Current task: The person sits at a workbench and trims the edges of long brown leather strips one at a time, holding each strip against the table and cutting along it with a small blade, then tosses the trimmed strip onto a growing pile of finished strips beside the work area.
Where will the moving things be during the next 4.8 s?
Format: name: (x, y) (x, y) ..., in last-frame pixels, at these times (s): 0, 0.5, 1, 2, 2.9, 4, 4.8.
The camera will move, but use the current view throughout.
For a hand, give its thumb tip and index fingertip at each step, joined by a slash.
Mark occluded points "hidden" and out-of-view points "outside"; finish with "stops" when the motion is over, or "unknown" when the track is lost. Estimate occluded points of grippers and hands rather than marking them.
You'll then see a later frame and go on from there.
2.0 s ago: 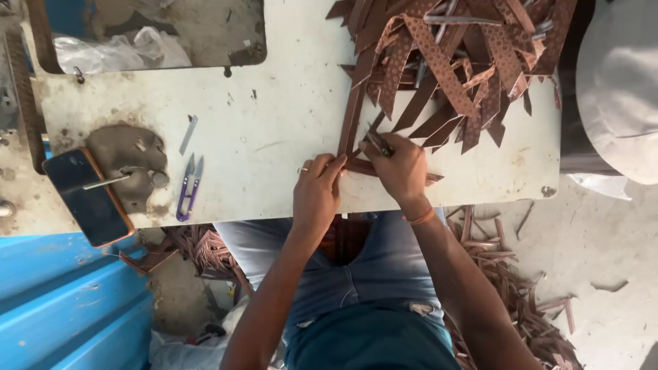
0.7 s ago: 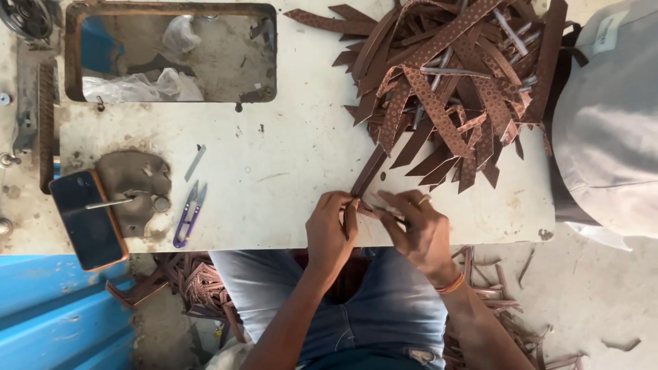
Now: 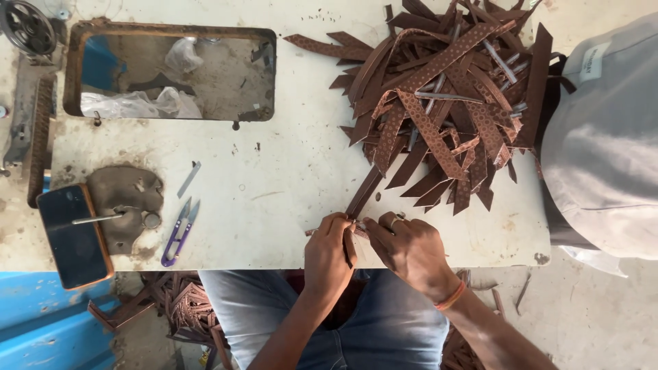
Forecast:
dark-handled thread snips: (366, 227) (369, 227) (366, 224) (363, 222) (370, 215) (373, 216) (374, 212)
thin brown leather offcut: (350, 245) (347, 245) (347, 242) (336, 238) (338, 228) (344, 230) (340, 227)
left hand: (349, 227)/(348, 224) (348, 224)/(345, 222) (347, 221)/(346, 219) (341, 220)/(339, 215) (345, 217)/(345, 212) (350, 215)/(348, 212) (349, 213)/(349, 209)
right hand: (381, 241)/(368, 220) (379, 229)/(373, 221) (368, 224)/(365, 219) (371, 221)/(362, 213) (378, 221)/(369, 208) (378, 215)/(373, 207) (379, 210)/(374, 206)

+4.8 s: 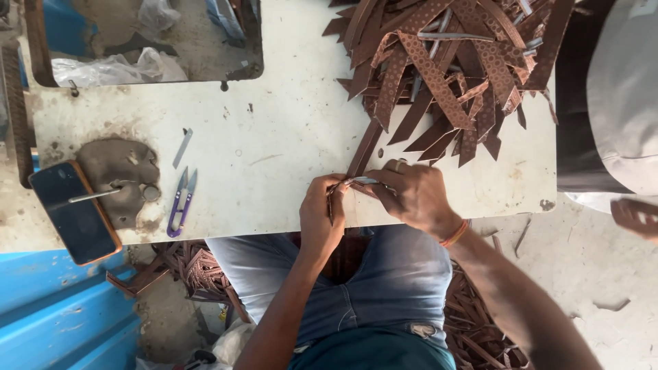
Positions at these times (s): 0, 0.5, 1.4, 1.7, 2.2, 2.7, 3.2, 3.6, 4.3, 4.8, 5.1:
dark-handled thread snips: (368, 182) (370, 175) (355, 184) (363, 188) (374, 182) (369, 175) (355, 188) (341, 188) (340, 186) (352, 187) (352, 196)
V-shaped brown leather strap: (353, 178) (353, 174) (346, 180) (347, 180) (346, 182) (320, 178) (338, 182) stops
thin brown leather offcut: (332, 200) (328, 189) (328, 194) (324, 192) (324, 192) (295, 186) (311, 195) (313, 189) (314, 193) (312, 191) (255, 213)
left hand: (341, 185)/(341, 180) (332, 183)/(334, 182) (333, 189)/(331, 185) (328, 186)/(330, 184) (326, 188)/(329, 186) (295, 186)/(297, 185) (313, 190)/(315, 189) (313, 188)/(317, 188) (314, 190)/(317, 190) (310, 192)/(313, 190) (237, 233)/(243, 225)
right hand: (374, 180)/(368, 176) (361, 176)/(373, 163) (362, 191)/(359, 177) (362, 190)/(361, 180) (363, 176)/(355, 174) (352, 180)/(363, 165) (339, 190)/(347, 170) (346, 194)/(343, 181) (344, 189)/(343, 181) (344, 190)/(345, 182) (342, 198)/(357, 182)

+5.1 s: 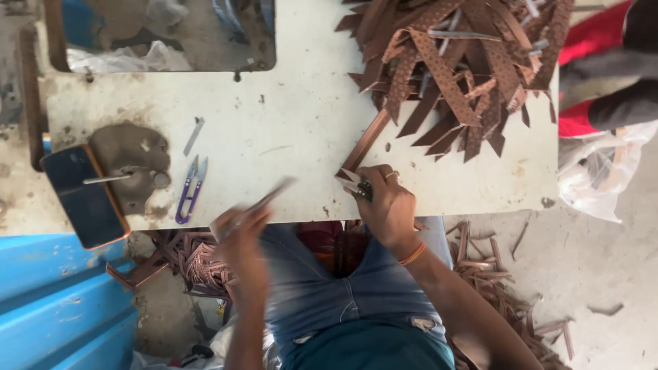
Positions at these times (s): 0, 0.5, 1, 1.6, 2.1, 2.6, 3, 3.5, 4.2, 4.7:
dark-handled thread snips: (358, 187) (358, 193) (364, 207) (429, 240) (382, 231) (428, 72) (431, 190) (382, 192) (370, 199) (377, 195)
V-shaped brown leather strap: (347, 172) (346, 179) (352, 193) (335, 219) (157, 283) hidden hidden hidden hidden hidden
V-shaped brown leather strap: (427, 46) (427, 46) (427, 46) (427, 46) (427, 46) (444, 52) (375, 172) (337, 183) (347, 175) (344, 181)
thin brown leather offcut: (262, 200) (306, 197) hidden hidden hidden hidden hidden hidden hidden hidden
thin brown leather offcut: hidden hidden hidden hidden hidden hidden (373, 210) (328, 182) (327, 186) (321, 179)
left hand: (244, 219)/(250, 211) (314, 221)/(319, 212) (345, 204)/(344, 195) (344, 219)/(328, 210) (171, 289)/(157, 273) (365, 236)/(359, 229) (356, 189)/(344, 156) (345, 190)/(329, 186) (348, 181)/(344, 176) (340, 179)/(334, 180)
right hand: (348, 189)/(364, 174) (348, 196)/(359, 178) (354, 215)/(347, 190) (405, 235)/(399, 226) (374, 232)/(373, 210) (441, 81)/(442, 63) (410, 201)/(404, 192) (363, 189)/(371, 173) (368, 198)/(370, 182) (374, 195)/(375, 181)

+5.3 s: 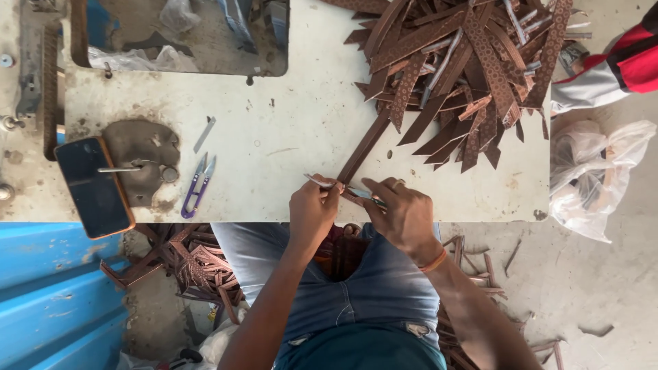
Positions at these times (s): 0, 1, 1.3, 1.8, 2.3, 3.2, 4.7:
dark-handled thread snips: (366, 196) (356, 190) (353, 190) (370, 179) (368, 199) (365, 191) (367, 199)
thin brown leather offcut: (321, 183) (317, 186) (317, 190) (327, 193) (318, 187) (313, 189) (262, 183)
left hand: (340, 186)/(337, 187) (338, 186)/(336, 187) (339, 189)/(337, 189) (337, 191)/(336, 192) (335, 187)/(330, 189) (331, 186)/(329, 189) (260, 181)/(259, 177)
right hand: (365, 196)/(366, 183) (361, 192)/(358, 182) (358, 189)/(361, 190) (355, 182)/(377, 170) (354, 201)/(367, 184) (363, 194)/(367, 188) (366, 202)/(368, 185)

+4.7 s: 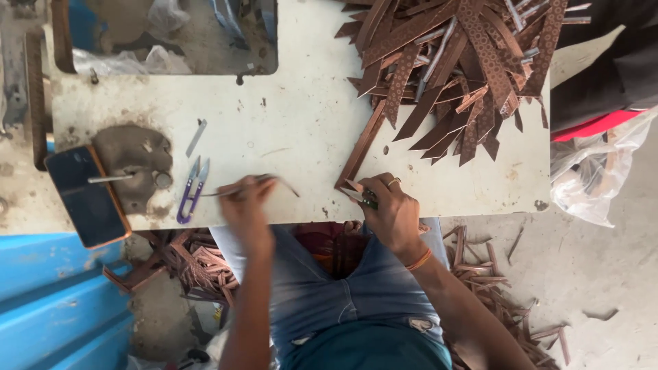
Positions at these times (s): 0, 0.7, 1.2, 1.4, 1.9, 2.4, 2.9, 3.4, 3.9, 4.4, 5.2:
dark-handled thread snips: (362, 196) (407, 185) (442, 176) (485, 53) (453, 175) (417, 183) (378, 208) (377, 187) (377, 191) (375, 207) (389, 205)
V-shaped brown leather strap: (344, 182) (164, 305) hidden hidden hidden hidden hidden hidden hidden hidden hidden
V-shaped brown leather strap: (473, 26) (473, 26) (473, 26) (480, 25) (401, 149) (349, 193) (332, 197) (347, 190) (352, 190) stops
thin brown leather offcut: (255, 183) (325, 254) hidden hidden hidden hidden hidden hidden hidden hidden hidden
left hand: (253, 180)/(252, 177) (339, 264)/(339, 261) (353, 230)/(344, 226) (361, 248)/(355, 236) (353, 233)/(333, 196) (330, 214)/(337, 195) (316, 208)/(338, 187) (341, 200)/(346, 185) (363, 202)/(349, 186) (349, 186)/(351, 184) (352, 189)/(350, 188)
right hand: (362, 199)/(363, 182) (223, 319)/(197, 299) (428, 167)/(425, 159) (483, 57)/(494, 33) (434, 170)/(427, 173) (401, 183)/(396, 173) (378, 210)/(368, 191) (378, 190)/(381, 178) (364, 200)/(371, 201) (370, 209)/(372, 196) (381, 201)/(384, 187)

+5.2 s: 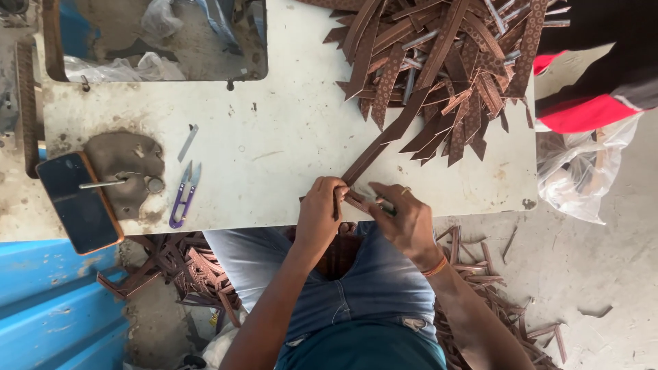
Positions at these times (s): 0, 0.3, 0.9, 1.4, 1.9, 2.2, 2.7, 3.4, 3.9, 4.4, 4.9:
dark-handled thread snips: (380, 202) (361, 193) (357, 191) (357, 192) (357, 193) (357, 193) (362, 189) (359, 190) (359, 190) (380, 190) (374, 196)
right hand: (372, 199)/(375, 184) (370, 196)/(366, 187) (366, 193)/(360, 187) (367, 196)/(360, 186) (367, 197)/(363, 186) (368, 198)/(361, 185) (368, 191)/(365, 182) (364, 194)/(361, 185) (363, 194)/(361, 184) (369, 185)/(365, 183) (364, 195)/(373, 182)

